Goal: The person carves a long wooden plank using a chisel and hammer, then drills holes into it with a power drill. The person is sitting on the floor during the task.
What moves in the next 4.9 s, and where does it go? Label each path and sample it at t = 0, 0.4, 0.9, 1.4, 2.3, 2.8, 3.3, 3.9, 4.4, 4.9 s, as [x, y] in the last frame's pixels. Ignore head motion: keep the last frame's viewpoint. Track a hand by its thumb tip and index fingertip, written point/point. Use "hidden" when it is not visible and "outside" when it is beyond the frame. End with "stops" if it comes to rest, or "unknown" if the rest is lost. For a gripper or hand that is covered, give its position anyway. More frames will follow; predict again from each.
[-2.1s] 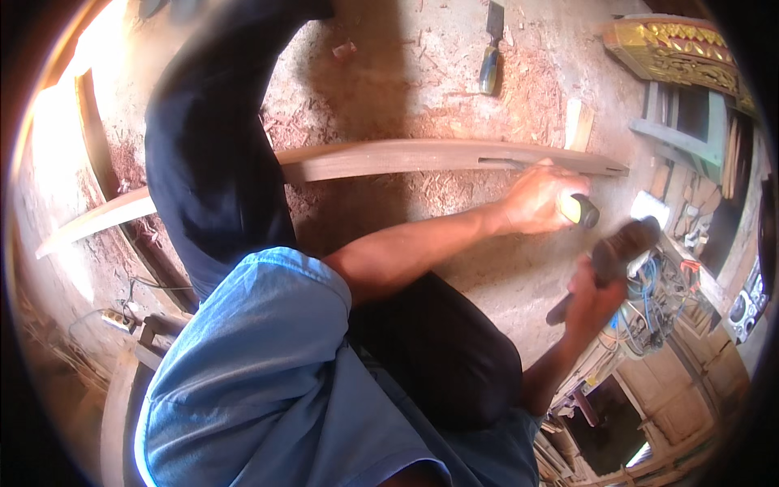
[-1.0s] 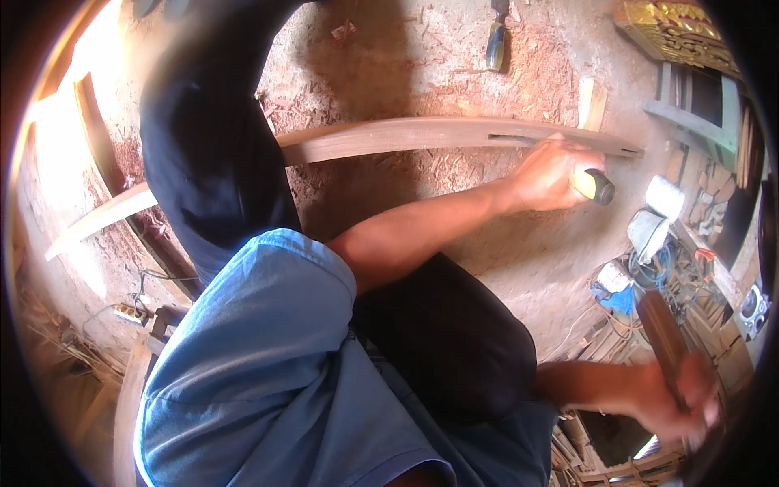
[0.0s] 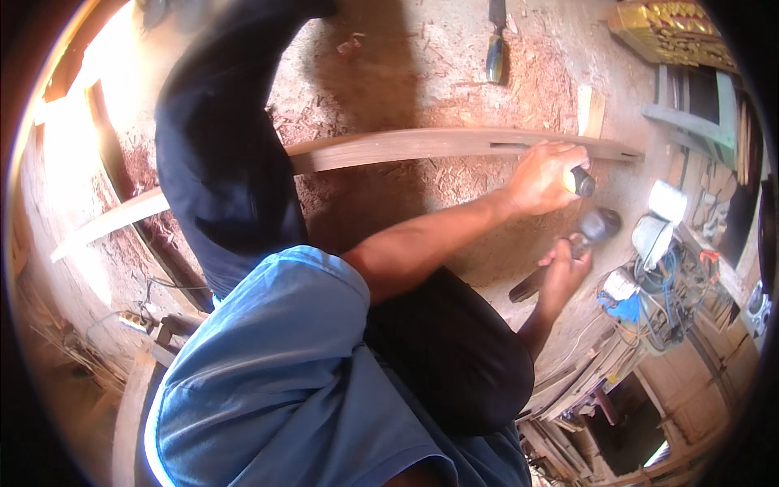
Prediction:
narrow chisel with yellow and black handle: [575, 179] [574, 183] [578, 178] [548, 228] [594, 233] [607, 245] [498, 169] stops
wide chisel with dark handle: [495, 44] [495, 44] [495, 44] [495, 44] [495, 44] [495, 44] [495, 44] [568, 80] [615, 201] [598, 234]
hammer with wooden handle: [572, 250] [485, 258] [485, 257] [479, 245] [474, 284] [481, 259] [488, 233] [484, 230] [515, 261] [527, 290]
left hand: [584, 189]/[580, 170] [564, 207]/[569, 193] [583, 184]/[584, 169] [571, 280]/[582, 269] [589, 226]/[603, 219] [619, 276]/[615, 229] [522, 90]/[538, 93] [619, 67]/[605, 51] [615, 244]/[608, 197] [599, 232]/[598, 223]
right hand: [562, 240]/[567, 240] [475, 262]/[477, 266] [471, 259]/[472, 264] [470, 255]/[471, 259] [474, 254]/[476, 259] [484, 236]/[493, 231] [480, 236]/[485, 232] [476, 227]/[481, 229] [516, 238]/[517, 236] [535, 261]/[537, 255]

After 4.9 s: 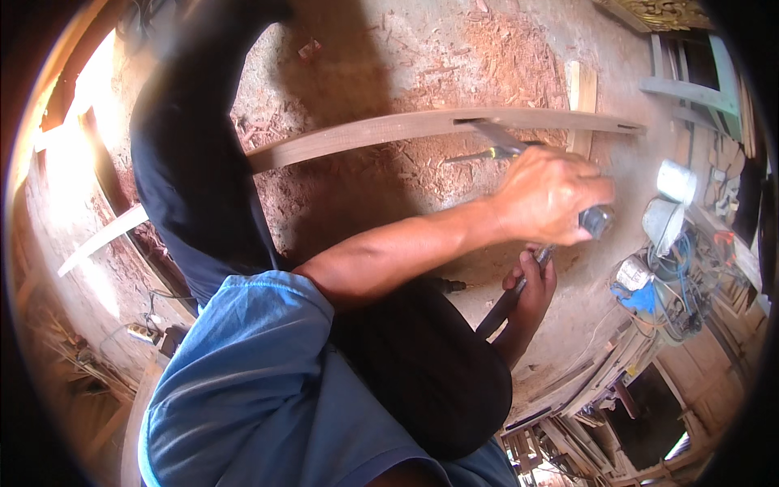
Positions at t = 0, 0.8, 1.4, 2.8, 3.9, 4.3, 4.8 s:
wide chisel with dark handle: [587, 215] [572, 174] hidden [560, 151] [582, 159] [539, 130] [601, 115]
hammer with wooden handle: [520, 286] [615, 279] [580, 188] [594, 220] [601, 302] [599, 307] [626, 281]
left hand: [592, 214]/[589, 204] [577, 181]/[572, 162] [574, 163]/[573, 138] [566, 164]/[563, 149] [653, 247]/[658, 193] [625, 191]/[631, 164] [608, 144]/[607, 118]
right hand: [526, 253]/[529, 247] [593, 242]/[613, 232] [571, 194]/[590, 176] [554, 225]/[573, 204] [595, 277]/[605, 276] [591, 286]/[601, 285] [618, 257]/[629, 260]

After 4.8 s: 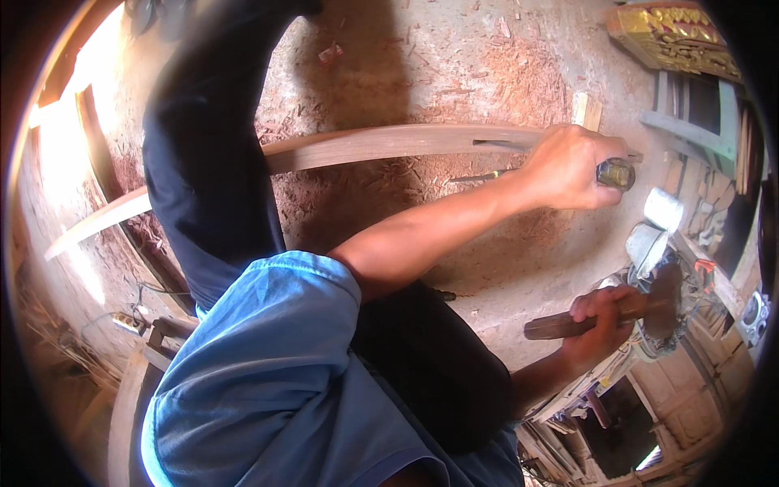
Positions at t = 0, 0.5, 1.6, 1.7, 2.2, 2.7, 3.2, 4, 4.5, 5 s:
wide chisel with dark handle: [610, 172] [600, 164] [577, 185] [579, 183] [543, 150] [598, 160] [585, 177] [584, 166] [587, 161] [572, 176]
hammer with wooden handle: [609, 313] [625, 229] [666, 292] [674, 324] [616, 257] [681, 306] [689, 364] [596, 235] [676, 312] [690, 380]
left hand: [610, 193]/[612, 168] [604, 183]/[604, 159] [588, 196]/[586, 180] [587, 195]/[585, 179] [598, 186]/[599, 170] [602, 175]/[597, 159] [591, 192]/[589, 173] [590, 182]/[589, 170] [589, 176]/[583, 165] [575, 188]/[574, 174]
right hand: [604, 292]/[613, 295] [606, 223]/[611, 218] [632, 271]/[638, 264] [665, 297]/[671, 295] [591, 250]/[599, 250] [657, 255]/[662, 252] [713, 332]/[729, 321] [575, 235]/[584, 231] [663, 259]/[672, 253] [723, 374]/[740, 352]

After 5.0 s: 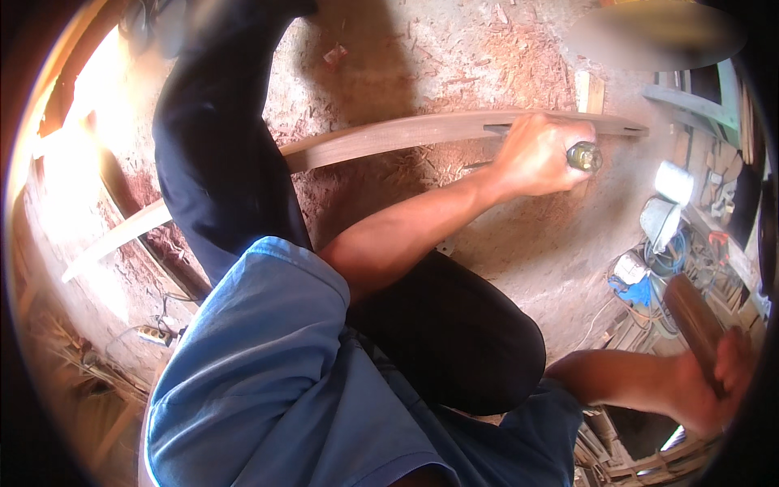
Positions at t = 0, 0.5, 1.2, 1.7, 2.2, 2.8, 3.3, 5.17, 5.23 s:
wide chisel with dark handle: [581, 155] [607, 143] [585, 161] [596, 143] [590, 154] [592, 158] [646, 185] [588, 163] [587, 163]
hammer with wooden handle: [706, 347] [636, 249] [604, 207] [657, 258] [687, 319] [684, 332] [594, 279] [674, 359] [675, 353]
left hand: [584, 166]/[582, 153] [596, 160]/[598, 147] [596, 168]/[597, 154] [591, 158]/[586, 146] [586, 168]/[583, 157] [596, 175]/[595, 158] [639, 203]/[639, 166] [591, 168]/[591, 160] [585, 167]/[585, 158]
right hand: [737, 341]/[752, 318] [611, 231]/[624, 232] [582, 217]/[595, 202] [639, 236]/[648, 223] [702, 292]/[714, 280] [714, 324]/[716, 321] [579, 268]/[588, 266] [707, 349]/[697, 359] [721, 372]/[705, 378]

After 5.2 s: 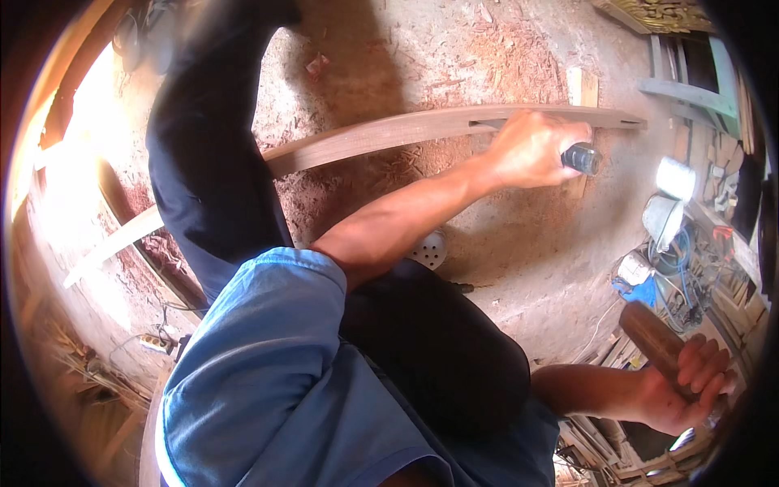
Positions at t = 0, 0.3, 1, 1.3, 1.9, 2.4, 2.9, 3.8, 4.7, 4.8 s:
narrow chisel with yellow and black handle: [506, 158] [506, 158] [506, 158] [506, 158] [506, 158] [507, 156] [599, 227] [571, 166] [572, 157] [569, 162]
wide chisel with dark handle: [576, 156] [598, 153] [594, 150] [628, 257] [542, 207] [548, 225] stops
hammer with wooden handle: [676, 359] [598, 215] [542, 239] [477, 297] [487, 261] stops
long curved wooden plank: [383, 133] [383, 133] [383, 133] [383, 133] [383, 133] [381, 121] [402, 143] stops
left hand: [576, 161]/[575, 152] [585, 157]/[590, 142] [576, 160]/[579, 149] [620, 282]/[615, 249] [417, 163]/[432, 107] [361, 155]/[356, 123] [387, 157]/[381, 142] [392, 159]/[387, 140] [395, 159]/[392, 140] [390, 154]/[386, 140]
right hand: [726, 379]/[709, 386] [575, 224]/[583, 221] [537, 224]/[541, 223] [499, 241]/[506, 238] [518, 209]/[522, 212] [522, 137]/[516, 153] [632, 229]/[630, 223] [571, 144]/[575, 158] [610, 135]/[604, 141] [606, 144]/[602, 151]

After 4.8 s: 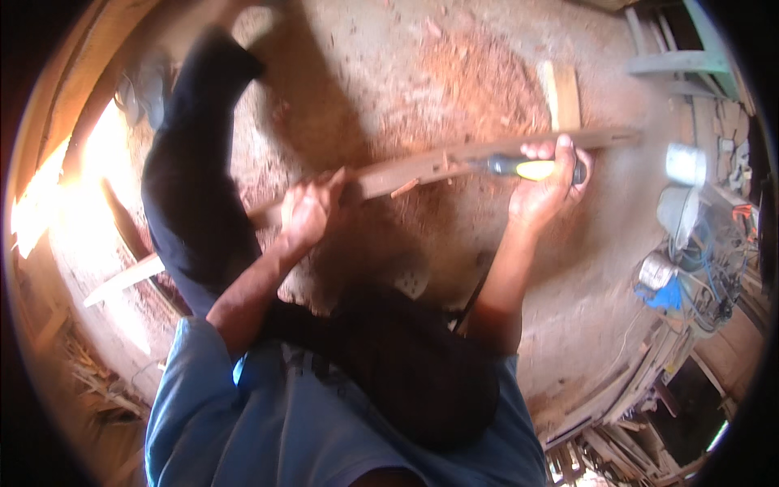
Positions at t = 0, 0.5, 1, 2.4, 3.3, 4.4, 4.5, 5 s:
narrow chisel with yellow and black handle: [514, 167] [517, 167] [510, 162] [514, 159] [514, 153] [536, 168] [531, 168] [584, 151]
long curved wooden plank: [377, 180] [375, 179] [376, 177] [371, 180] [369, 179] [343, 189] [341, 191] [389, 179]
left hand: [351, 190]/[346, 176] [352, 194]/[347, 176] [351, 189]/[348, 174] [350, 195]/[344, 176] [347, 193]/[344, 175] [433, 177]/[436, 152] [432, 175]/[429, 155] [457, 100]/[454, 94]
right hand: [573, 138]/[570, 147] [573, 141]/[559, 148] [554, 131]/[548, 140] [565, 134]/[562, 133] [570, 124]/[565, 125] [560, 137]/[555, 140] [548, 132]/[549, 136] [636, 133]/[610, 131]

